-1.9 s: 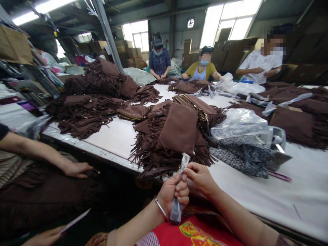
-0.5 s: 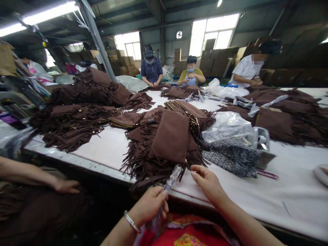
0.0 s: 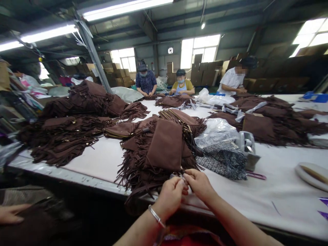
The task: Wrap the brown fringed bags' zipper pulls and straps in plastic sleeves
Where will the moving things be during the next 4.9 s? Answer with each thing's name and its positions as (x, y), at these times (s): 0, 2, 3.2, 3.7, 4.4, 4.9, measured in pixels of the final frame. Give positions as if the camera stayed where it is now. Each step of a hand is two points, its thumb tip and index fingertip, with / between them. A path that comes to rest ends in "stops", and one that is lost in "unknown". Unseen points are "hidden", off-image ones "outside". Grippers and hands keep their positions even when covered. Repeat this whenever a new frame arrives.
small clear plastic sleeve: hidden hidden (195, 190) (200, 207) (198, 203) (194, 198)
left hand: (186, 181)/(190, 187) (184, 177)/(185, 177) (183, 179)/(185, 187) (188, 178)/(189, 180) (184, 177)/(185, 183) (182, 178)/(183, 182)

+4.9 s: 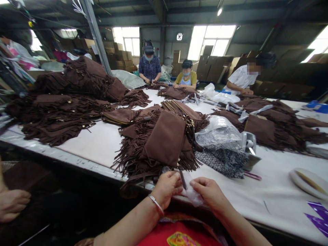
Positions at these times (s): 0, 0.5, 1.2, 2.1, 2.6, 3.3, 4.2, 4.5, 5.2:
small clear plastic sleeve: (192, 191) (196, 201) (196, 205) (194, 203) (195, 204) (188, 183) (186, 170) (185, 171) (182, 174)
left hand: (182, 172)/(182, 175) (186, 168)/(184, 171) (185, 168)/(184, 170) (185, 167)/(183, 169) (185, 167)/(183, 169) (182, 169)/(181, 170) (177, 170)/(177, 170) stops
right hand: (191, 182)/(191, 188) (196, 195)/(195, 202) (197, 199)/(196, 205) (196, 200)/(195, 206) (196, 198)/(195, 205) (190, 177)/(189, 183) (187, 168)/(185, 169) (187, 169)/(184, 171) (181, 167)/(180, 170)

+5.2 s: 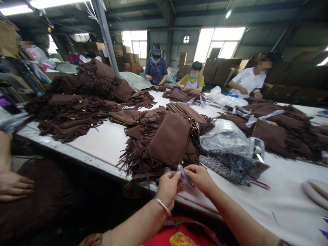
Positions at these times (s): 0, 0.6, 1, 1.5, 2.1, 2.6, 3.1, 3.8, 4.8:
brown fringed bag: (169, 141) (169, 140) (165, 141) (168, 138) (176, 149) stops
long clear plastic sleeve: (167, 169) hidden hidden hidden (141, 173) (134, 184) stops
small clear plastic sleeve: (186, 176) (180, 187) (168, 174) (161, 175) (152, 177) (149, 171) (149, 169) (152, 172) (155, 173)
left hand: (182, 172)/(182, 173) (181, 170)/(180, 174) (171, 169)/(167, 175) unknown
right hand: (185, 170)/(183, 173) (176, 181)/(179, 185) (188, 145)/(187, 148) (181, 135)/(178, 132) (177, 174)/(180, 168) (154, 170)/(152, 171) (155, 170)/(153, 171) (157, 173)/(156, 173) (159, 173)/(160, 173)

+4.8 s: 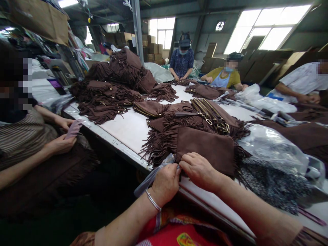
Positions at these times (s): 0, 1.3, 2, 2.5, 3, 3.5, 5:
small clear plastic sleeve: (179, 169) (184, 168) (184, 168) (185, 169) (185, 174) (183, 174) (188, 182)
left hand: (179, 170)/(180, 174) (188, 170)/(185, 176) unknown
right hand: (184, 170)/(184, 171) outside outside/(327, 197) (300, 202)/(295, 200) (188, 176)/(190, 184) (184, 172)/(189, 182) (191, 178)/(191, 185)

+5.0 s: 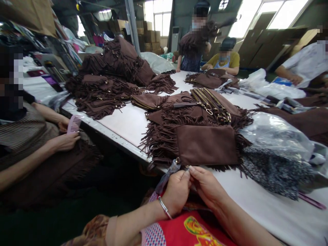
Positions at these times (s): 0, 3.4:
brown fringed bag: (206, 146) (222, 102)
left hand: (189, 170)/(190, 182) (222, 90)/(221, 90)
right hand: (190, 168)/(190, 175) (238, 165)/(239, 155)

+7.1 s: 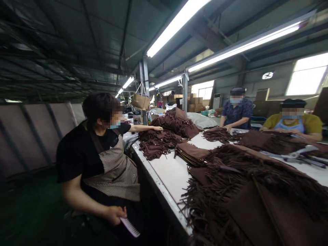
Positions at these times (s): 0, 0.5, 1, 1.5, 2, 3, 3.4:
brown fringed bag: (272, 215) (272, 215) (287, 231) (292, 233) (296, 235) stops

